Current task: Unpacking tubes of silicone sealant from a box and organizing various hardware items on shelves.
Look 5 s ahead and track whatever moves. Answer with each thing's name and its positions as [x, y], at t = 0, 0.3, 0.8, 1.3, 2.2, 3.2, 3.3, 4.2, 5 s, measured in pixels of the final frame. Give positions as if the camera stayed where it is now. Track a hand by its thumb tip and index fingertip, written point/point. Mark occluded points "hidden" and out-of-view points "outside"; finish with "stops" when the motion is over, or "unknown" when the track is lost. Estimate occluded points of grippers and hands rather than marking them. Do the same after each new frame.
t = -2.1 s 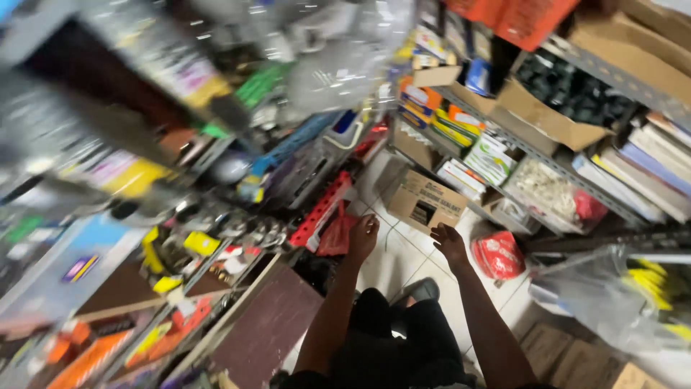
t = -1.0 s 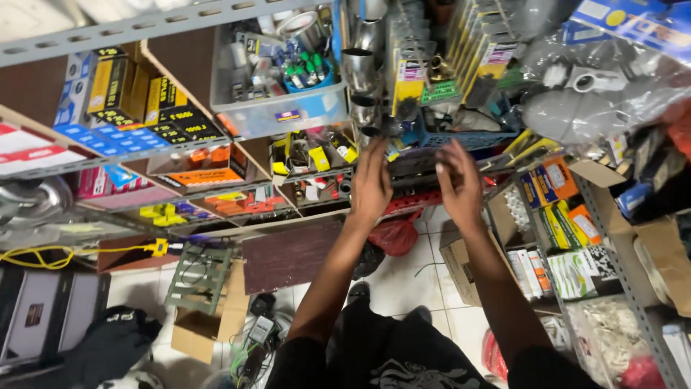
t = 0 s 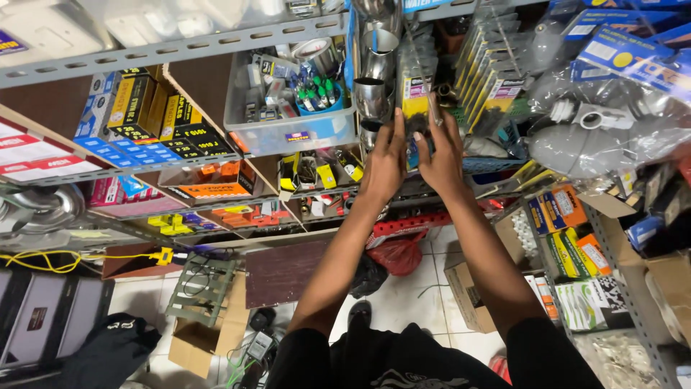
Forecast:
row of yellow-carded blister packs: [418, 78] [418, 79] [426, 93] stops
left hand: [404, 145]/[402, 112] [406, 144]/[399, 111] [415, 153]/[407, 130] [458, 160]/[465, 138] [466, 155]/[479, 116] [466, 102]/[478, 78] [464, 84]/[480, 59] [469, 57]/[470, 53] [464, 51]/[460, 56]
right hand: [417, 131]/[431, 96] [418, 129]/[431, 93] [442, 144]/[449, 116] [474, 141]/[501, 113] [478, 138]/[504, 102] [476, 127]/[506, 83] [477, 124]/[506, 79] [471, 117]/[504, 75] [466, 119]/[499, 76]

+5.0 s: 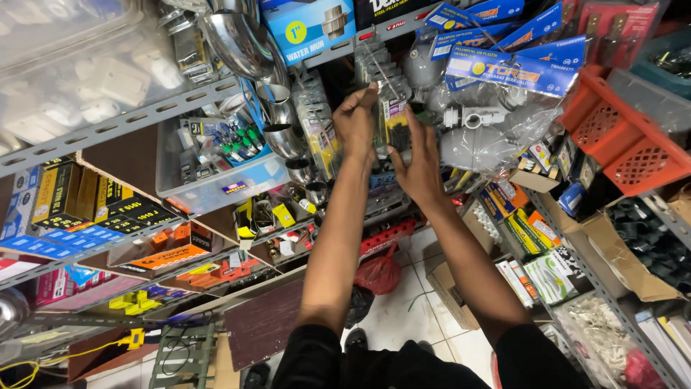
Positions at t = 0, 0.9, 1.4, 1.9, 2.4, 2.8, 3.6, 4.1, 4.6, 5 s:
left hand: [377, 86]/[377, 91] [374, 95]/[375, 91] [377, 93]/[379, 92] [379, 110]/[366, 97] [375, 142]/[363, 122] [375, 142]/[363, 121] [380, 157]/[368, 136] [340, 175]/[331, 176] [330, 169]/[318, 151] [333, 170]/[318, 153]
right hand: [390, 146]/[406, 106] [385, 150]/[402, 110] [386, 149]/[403, 110] [392, 152]/[406, 112] [398, 150]/[402, 123] [396, 150]/[401, 122] [397, 157]/[408, 133] [375, 179]/[381, 159] [350, 181]/[345, 152] [347, 179]/[346, 149]

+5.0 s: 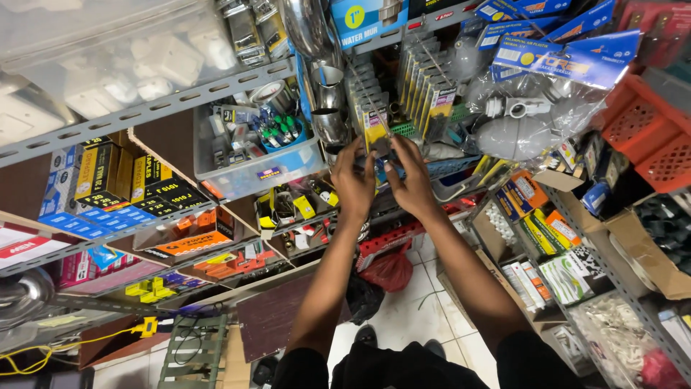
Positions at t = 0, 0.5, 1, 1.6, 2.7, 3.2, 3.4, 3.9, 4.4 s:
row of yellow-carded blister packs: [370, 108] [369, 106] [367, 111] [363, 107] [358, 107] [358, 109] [357, 111] [357, 113] [377, 130]
left hand: [375, 154]/[363, 138] [374, 153]/[364, 144] [373, 152]/[363, 150] [369, 154]/[355, 132] [371, 161]/[355, 139] [373, 170]/[362, 148] [370, 169]/[362, 149] stops
right hand: [389, 163]/[390, 133] [381, 167]/[387, 134] [382, 166]/[387, 131] [383, 166]/[385, 136] [377, 170]/[380, 139] [379, 168]/[382, 139] [380, 169]/[381, 140] [380, 173]/[379, 144] [386, 173]/[383, 145]

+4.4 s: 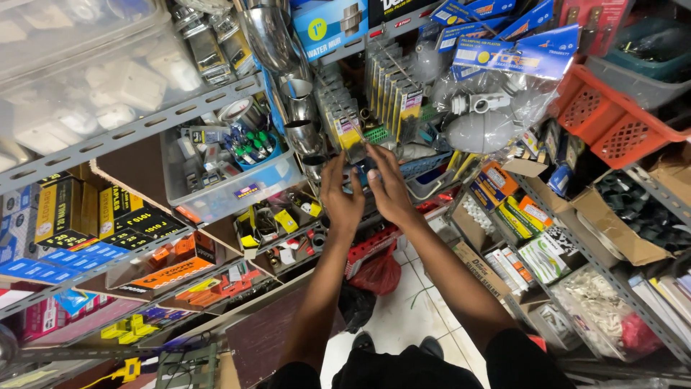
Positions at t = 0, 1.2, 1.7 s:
left hand: [353, 170]/[342, 152] [422, 217]/[418, 211] [448, 259]/[449, 248]
right hand: [372, 171]/[366, 143] [449, 212]/[431, 202] [490, 249]/[474, 242]

